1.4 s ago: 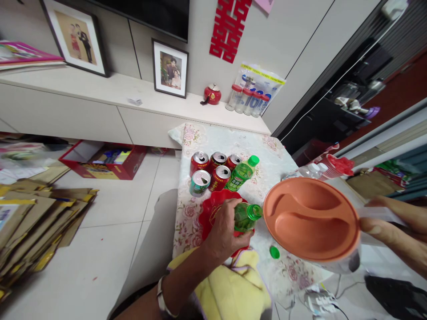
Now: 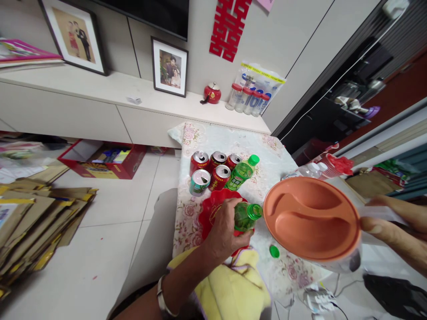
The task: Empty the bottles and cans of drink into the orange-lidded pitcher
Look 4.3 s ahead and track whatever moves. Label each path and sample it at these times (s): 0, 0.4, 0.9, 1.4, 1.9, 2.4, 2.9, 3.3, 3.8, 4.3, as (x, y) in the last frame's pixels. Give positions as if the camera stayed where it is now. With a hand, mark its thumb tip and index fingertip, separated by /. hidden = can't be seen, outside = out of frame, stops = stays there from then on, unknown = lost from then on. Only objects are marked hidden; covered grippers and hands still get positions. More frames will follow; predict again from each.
right hand: (359, 225)/(348, 215) (360, 225)/(353, 218) (360, 227)/(354, 215) (353, 224)/(352, 215) (353, 223)/(354, 216) (357, 223)/(356, 215) (359, 224)/(355, 213) (355, 224)/(349, 212) (357, 222)/(356, 217) (358, 224)/(357, 217)

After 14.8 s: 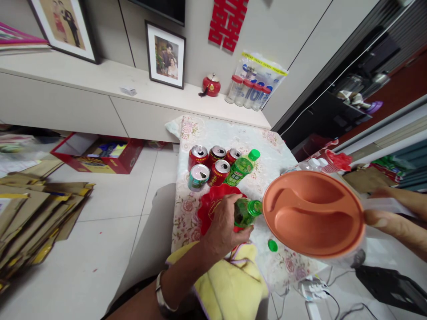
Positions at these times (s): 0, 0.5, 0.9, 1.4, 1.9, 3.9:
clear pitcher with orange lid: (314, 215) (313, 215) (313, 216) (314, 216) (314, 216) (310, 200)

